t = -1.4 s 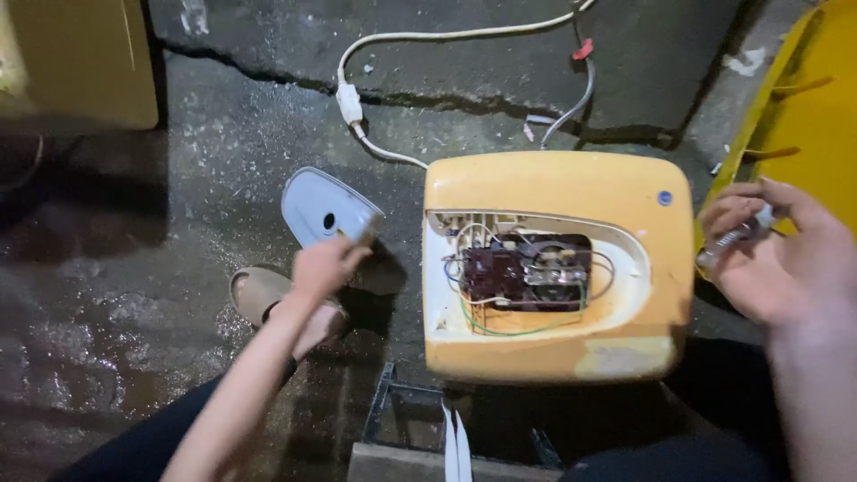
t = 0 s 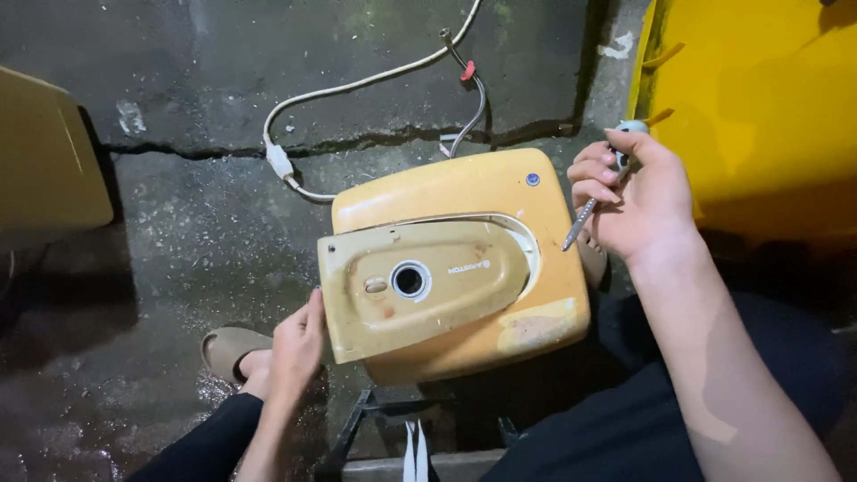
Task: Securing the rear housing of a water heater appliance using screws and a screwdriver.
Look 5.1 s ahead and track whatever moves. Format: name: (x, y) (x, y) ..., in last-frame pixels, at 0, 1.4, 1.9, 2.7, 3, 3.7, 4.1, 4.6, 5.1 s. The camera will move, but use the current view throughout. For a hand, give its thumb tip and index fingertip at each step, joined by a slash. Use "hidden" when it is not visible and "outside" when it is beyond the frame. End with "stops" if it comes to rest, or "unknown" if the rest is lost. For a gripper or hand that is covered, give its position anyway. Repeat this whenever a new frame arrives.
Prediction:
yellow water heater: (459, 265) (459, 265) (459, 265) (480, 264) (467, 264) (443, 259) (435, 260) (418, 272) (410, 264)
oval heater cover panel: (422, 284) (437, 273) (443, 270) (455, 273) (439, 275) (116, 298) (158, 277) (203, 306) (203, 306)
grey and blue screwdriver: (612, 163) (621, 193) (617, 193) (608, 230) (611, 253) (598, 230) (588, 235) (541, 248) (469, 264)
left hand: (318, 294)/(334, 319) (370, 281)/(345, 317) (385, 279)/(352, 318) (378, 284)/(366, 306) (336, 263)/(366, 281) (30, 295)/(61, 312) (192, 277)/(179, 299) (302, 269)/(304, 268) (436, 354)/(412, 322)
right hand: (612, 131)/(616, 146) (616, 169)/(622, 177) (611, 170)/(619, 180) (579, 196)/(591, 228) (581, 235)/(611, 265) (564, 233)/(576, 257) (552, 257)/(561, 256) (509, 276)/(503, 247) (456, 287)/(476, 297)

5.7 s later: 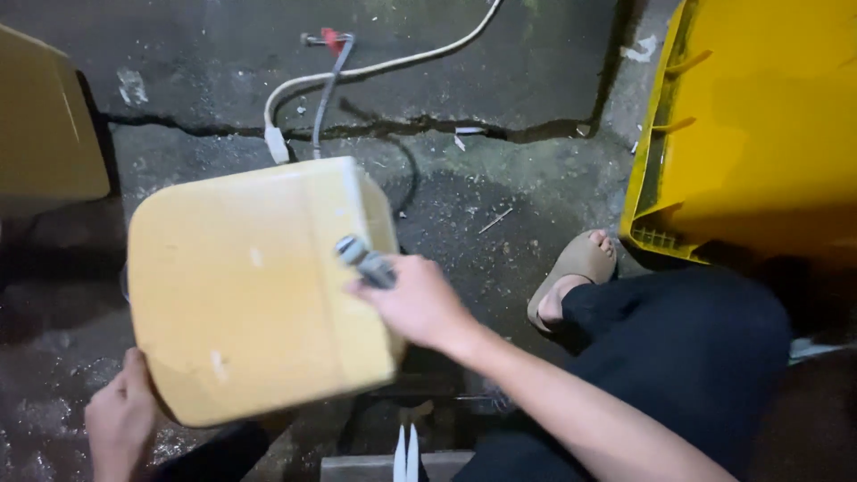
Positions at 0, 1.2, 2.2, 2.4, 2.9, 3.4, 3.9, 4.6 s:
yellow water heater: (265, 288) (255, 305) (255, 313) (258, 314) (255, 300) (393, 300) (352, 313) (322, 252)
grey and blue screwdriver: (367, 264) (422, 255) (393, 165) (341, 117) (291, 119) (466, 141) (391, 119) (282, 44)
left hand: (134, 356)/(150, 378) (90, 354)/(122, 378) (97, 359)/(130, 375) (99, 352)/(129, 374) (103, 344)/(150, 375) (252, 297)/(268, 330) (212, 314)/(236, 351) (190, 273)/(201, 303)
right hand: (358, 292)/(363, 291) (406, 258)/(403, 255) (376, 172)/(379, 180) (315, 129)/(317, 129) (282, 145)/(289, 149) (450, 162)/(453, 168) (385, 149)/(403, 158) (287, 60)/(277, 42)

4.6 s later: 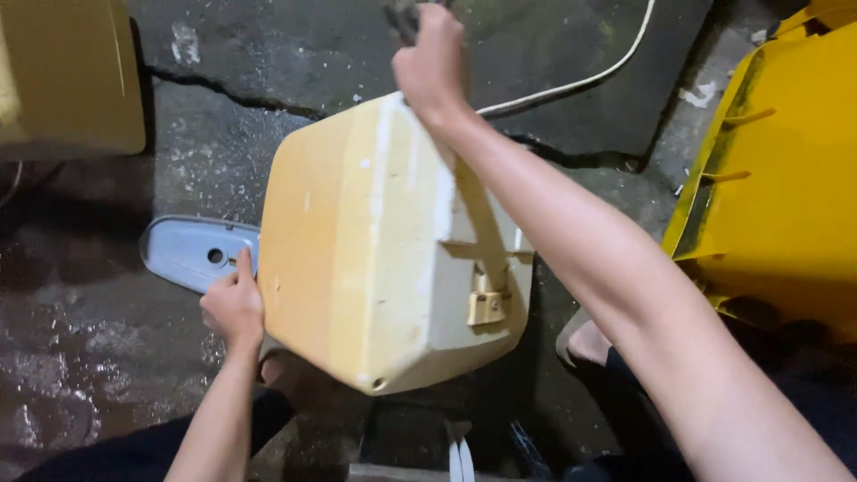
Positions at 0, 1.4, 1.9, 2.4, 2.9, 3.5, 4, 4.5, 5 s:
yellow water heater: (392, 248) (347, 276) (381, 269) stops
grey and blue screwdriver: (406, 21) (674, 217) (669, 210) (648, 222) (613, 225) (456, 245) (542, 203) (661, 200) (684, 203)
small metal screw: hidden hidden hidden (398, 284) (376, 262) (345, 230) (358, 228) hidden hidden
small whitish fastener: hidden (619, 210) (611, 212) (595, 227) (560, 226) hidden hidden hidden hidden
left hand: (244, 252)/(246, 284) (251, 319)/(235, 331) (300, 282)/(301, 286) (377, 287)/(393, 277) (362, 284)/(367, 266) (352, 239)/(356, 208) (370, 246)/(356, 213) (494, 307)/(507, 283) (500, 305)/(503, 303)
right hand: (406, 40)/(401, 19) (635, 211)/(610, 213) (629, 214)/(605, 219) (610, 228)/(591, 231) (575, 231)/(566, 232) (433, 258)/(438, 274) (515, 177)/(491, 215) (679, 149)/(639, 178) (698, 157)/(645, 187)

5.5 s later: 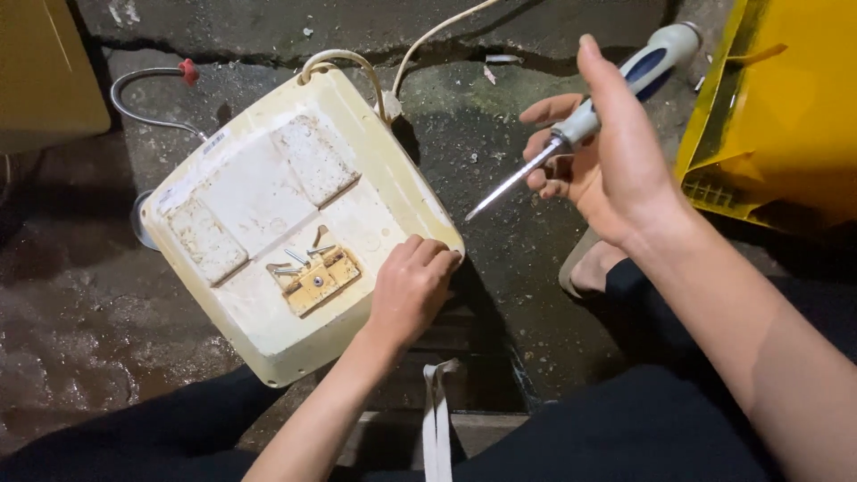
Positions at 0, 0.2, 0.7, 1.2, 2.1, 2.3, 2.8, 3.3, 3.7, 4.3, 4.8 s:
grey and blue screwdriver: (605, 102) (586, 111) (476, 204) (473, 226) (468, 264) (487, 288) (469, 264) (481, 261) (472, 274) (444, 274) (486, 286)
left hand: (451, 261)/(452, 258) (453, 263)/(453, 258) (505, 234)/(464, 124) (488, 240)/(487, 213) (472, 293)/(506, 282) (482, 315)/(496, 274) (460, 289)/(485, 230) (461, 281)/(488, 248) (449, 291)/(483, 268) (430, 307)/(446, 287) (498, 309)/(494, 287)
right hand: (598, 53)/(530, 123) (571, 63)/(507, 133) (463, 245)/(453, 231) (443, 263)/(436, 256) (489, 276)/(485, 265) (473, 299)/(483, 266) (460, 297)/(451, 268) (472, 289)/(460, 252) (477, 298)/(466, 268) (481, 284)/(453, 242) (491, 276)/(494, 290)

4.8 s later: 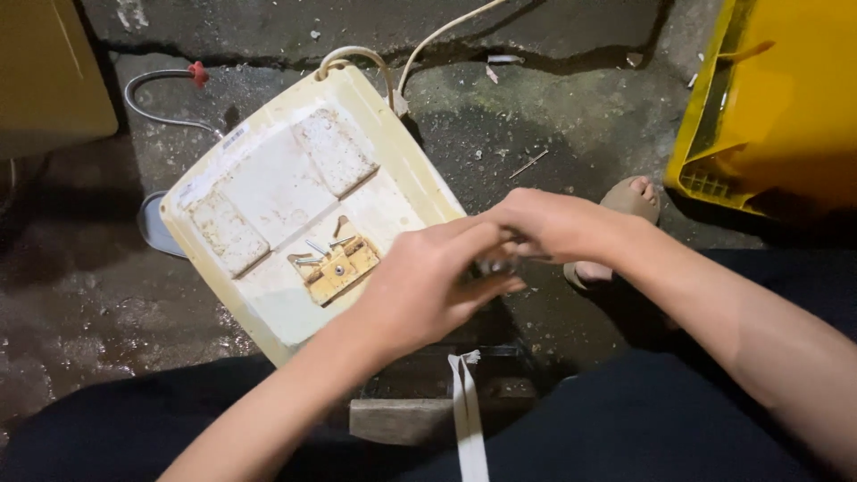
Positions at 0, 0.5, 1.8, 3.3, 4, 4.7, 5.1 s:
grey and blue screwdriver: (495, 262) (474, 265) (495, 253) (490, 239) (471, 249) (498, 241) (501, 257)
left hand: (510, 280)/(507, 258) (484, 295)/(500, 269) (487, 268)/(503, 231) (486, 248)/(496, 220) (486, 264)/(500, 221) (477, 259)/(494, 237) (498, 275)/(498, 251)
right hand: (498, 256)/(501, 270) (496, 271)/(485, 245) (480, 277)/(456, 231) (512, 245)/(475, 239) (489, 255)/(481, 237) (467, 277)/(487, 242) (494, 274)/(494, 251)

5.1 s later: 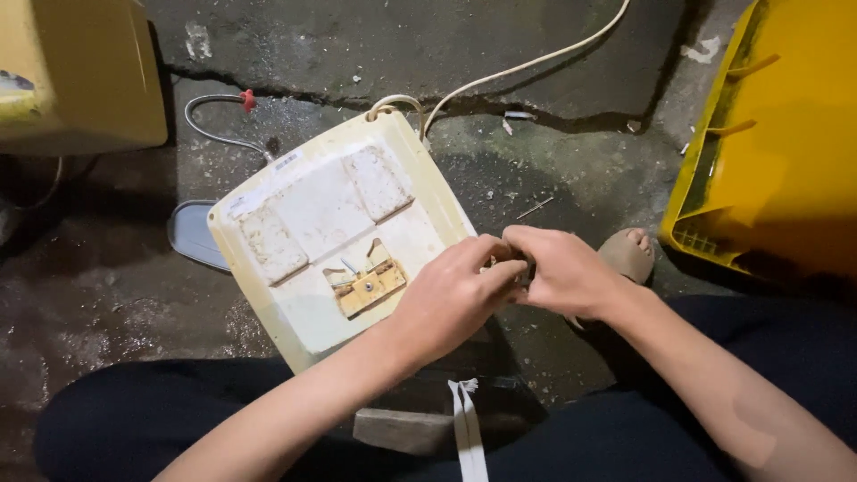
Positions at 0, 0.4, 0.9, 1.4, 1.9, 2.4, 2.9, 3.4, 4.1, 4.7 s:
grey and blue screwdriver: (520, 277) (536, 268) (517, 275) (514, 281) (533, 273) (525, 276) (520, 269) (522, 279) (534, 261) (531, 258)
left hand: (516, 292)/(518, 270) (506, 298)/(533, 302) (511, 289)/(512, 266) (515, 301)/(530, 280) (522, 282)/(521, 266) (505, 299)/(521, 289) (512, 283)/(514, 258) (514, 288)/(518, 269) (322, 280)/(324, 264) (347, 244)/(348, 240)
right hand: (511, 293)/(513, 271) (507, 293)/(531, 280) (502, 296)/(528, 279) (512, 284)/(507, 278) (516, 291)/(521, 276) (500, 304)/(516, 286) (501, 283)/(515, 270) (514, 284)/(512, 274) (508, 280)/(495, 272) (494, 285)/(478, 257)

